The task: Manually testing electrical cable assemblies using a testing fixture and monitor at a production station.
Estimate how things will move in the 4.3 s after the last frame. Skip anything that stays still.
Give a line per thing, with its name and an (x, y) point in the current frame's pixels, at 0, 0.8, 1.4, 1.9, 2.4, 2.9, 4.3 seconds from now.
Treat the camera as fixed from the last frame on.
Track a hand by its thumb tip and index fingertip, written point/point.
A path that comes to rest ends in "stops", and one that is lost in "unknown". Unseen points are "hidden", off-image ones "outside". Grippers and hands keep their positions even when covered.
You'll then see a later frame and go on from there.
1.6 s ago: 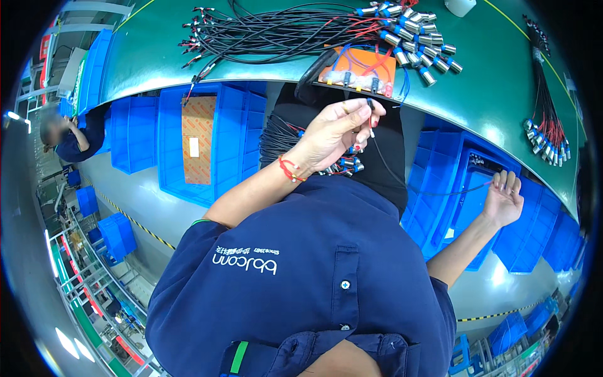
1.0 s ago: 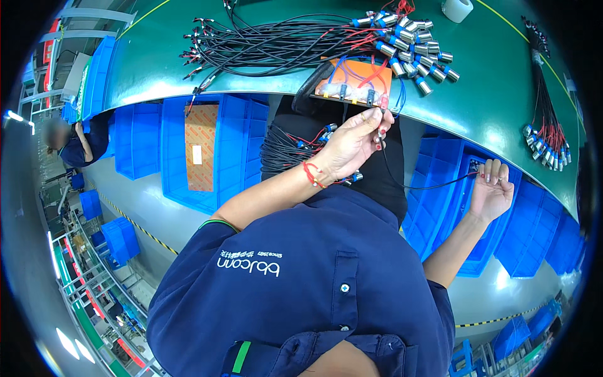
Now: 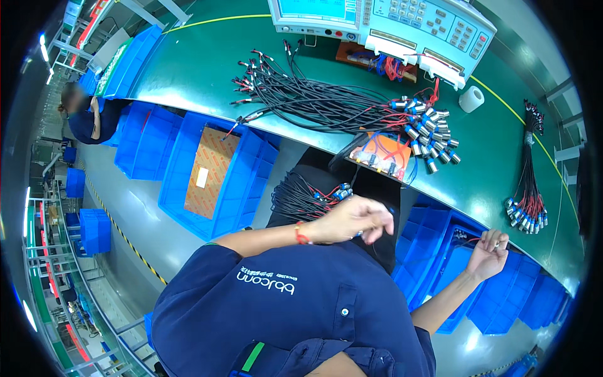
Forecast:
black cable with metal connector: (400, 261) (351, 113) hidden hidden hidden hidden hidden
black cable with metal connector: hidden hidden hidden (404, 229) (402, 206) (407, 233) (404, 244)
left hand: (387, 210)/(385, 228) (272, 124)/(283, 122) (341, 195)/(338, 193) (370, 228)/(380, 223) (322, 184)/(332, 178) (371, 187)/(380, 189) (401, 181)/(405, 197)
right hand: (500, 245)/(501, 239) (443, 103)/(433, 98) (388, 170)/(388, 150) (498, 246)/(487, 249) (507, 242)/(501, 242) (494, 252)/(490, 256) (488, 247)/(485, 252)

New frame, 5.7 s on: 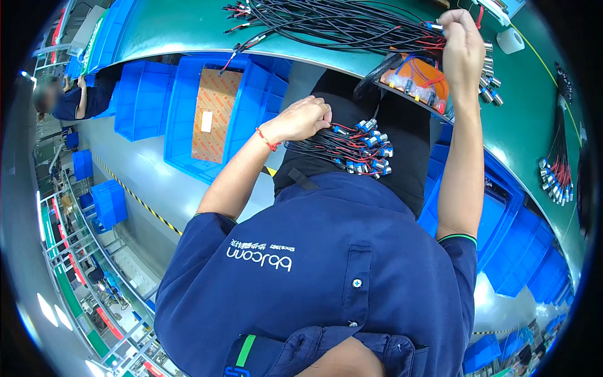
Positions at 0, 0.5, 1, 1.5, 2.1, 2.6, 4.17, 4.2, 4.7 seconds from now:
black cable with metal connector: hidden (337, 133) (404, 120) (381, 105) (405, 169) (418, 164) (449, 182) (448, 180) (445, 163)
left hand: (325, 125)/(325, 120) (359, 135)/(361, 131) (313, 99)/(320, 93) (280, 70)/(295, 61) (375, 100)/(393, 102) (393, 112)/(414, 117) (429, 117)/(431, 119) (429, 117)/(431, 119) (427, 115)/(432, 125)
right hand: (452, 25)/(445, 22) (369, 147)/(371, 130) (487, 174)/(478, 167) (433, 189)/(429, 183) (410, 152)/(389, 163) (417, 152)/(402, 153) (526, 222)/(519, 222) (525, 216)/(518, 217) (497, 180)/(491, 184)

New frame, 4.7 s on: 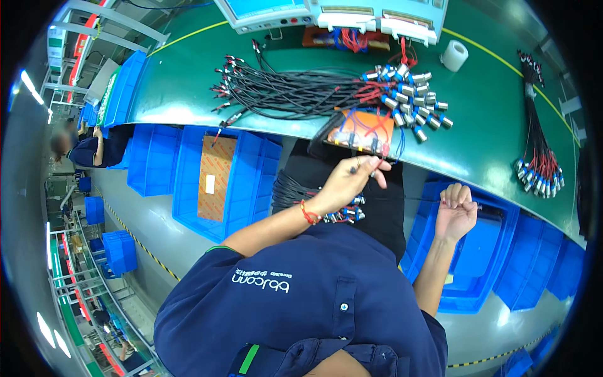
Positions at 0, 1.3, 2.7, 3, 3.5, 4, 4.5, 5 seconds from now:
black cable with metal connector: (407, 198) (299, 167) hidden hidden hidden hidden hidden hidden
black cable with metal connector: hidden hidden (284, 147) (356, 165) (412, 221) (402, 202) (404, 198) (409, 206)
left hand: (377, 159)/(388, 167) (183, 100)/(201, 92) (179, 112)/(192, 87) (230, 107)/(245, 95) (386, 171)/(380, 170) (387, 167)/(382, 167) (390, 164)/(384, 165) (385, 155)/(396, 165)
right hand: (468, 200)/(463, 205) (474, 119)/(469, 115) (355, 201)/(350, 199) (486, 224)/(481, 218) (504, 218)/(496, 213) (484, 212)/(475, 206) (480, 210)/(473, 207) (488, 214)/(485, 219)

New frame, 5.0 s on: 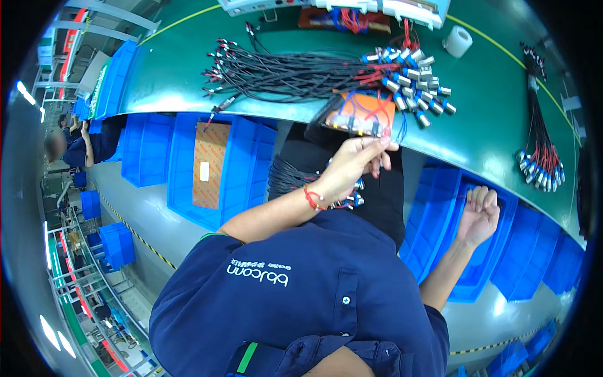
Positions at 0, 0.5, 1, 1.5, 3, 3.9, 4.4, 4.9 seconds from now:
black cable with metal connector: (410, 193) (404, 220) (303, 105) (313, 79) hidden hidden hidden hidden
black cable with metal connector: hidden hidden hidden hidden hidden (422, 196) (414, 180) (408, 206)
left hand: (386, 140)/(397, 150) (393, 158)/(399, 175) (184, 66)/(201, 59) (180, 278)/(264, 221) (342, 190)/(342, 184) (287, 175)/(295, 174) (282, 157)/(289, 137) (375, 155)/(385, 161)
right hand: (489, 204)/(487, 209) (496, 199)/(493, 205) (498, 133)/(494, 136) (429, 64)/(419, 59) (359, 188)/(360, 184) (523, 196)/(511, 197) (511, 206)/(503, 203) (494, 196)/(488, 195)

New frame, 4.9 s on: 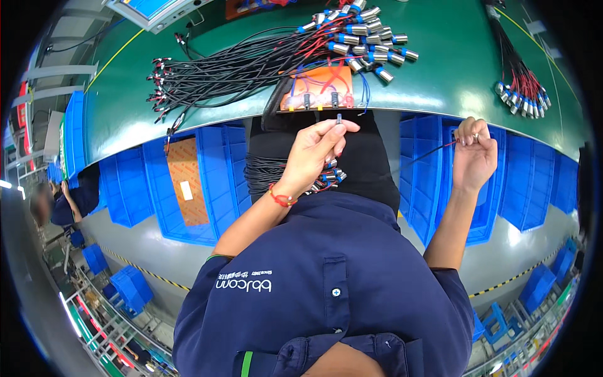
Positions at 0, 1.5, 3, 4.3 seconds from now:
black cable with metal connector: (394, 170) (396, 184) hidden hidden
left hand: (343, 126)/(356, 129) (351, 117)/(363, 137) (291, 160)/(288, 160) (314, 126)/(330, 121)
right hand: (483, 136)/(476, 137) (505, 145)/(505, 150) (327, 78)/(313, 74) (518, 173)/(519, 172)

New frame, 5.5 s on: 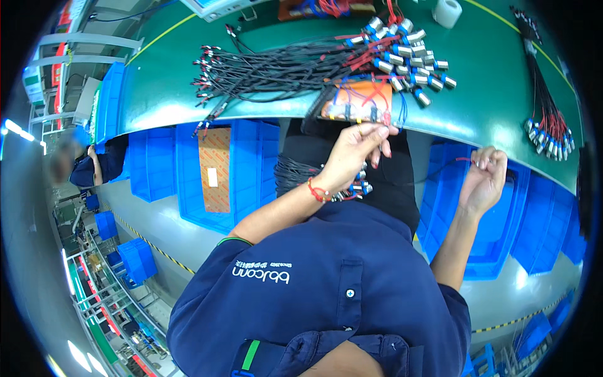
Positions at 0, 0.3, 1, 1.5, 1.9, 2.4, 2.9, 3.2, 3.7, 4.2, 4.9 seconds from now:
black cable with metal connector: (410, 183) (422, 201) (395, 129) (285, 68) (298, 60) (293, 69) hidden hidden hidden hidden hidden
black cable with metal connector: hidden hidden hidden hidden hidden hidden hidden (314, 186) (362, 148) (432, 180) (420, 165)
left hand: (384, 129)/(396, 134) (387, 122)/(402, 135) (268, 121)/(289, 118) (202, 90)/(185, 86) (246, 66)/(227, 49) (304, 155)/(303, 146) (325, 178)/(324, 175) (329, 197)/(333, 193) (247, 151)/(255, 141) (358, 143)/(371, 139) (383, 128)/(394, 136)
right hand: (490, 162)/(493, 157) (508, 164)/(508, 159) (525, 163)/(527, 160) (404, 30)/(398, 25) (397, 25)/(390, 15) (385, 19)/(382, 22) (345, 150)/(337, 136) (336, 199)/(335, 192) (514, 180)/(509, 172) (532, 200)/(527, 194) (508, 178)/(503, 178)

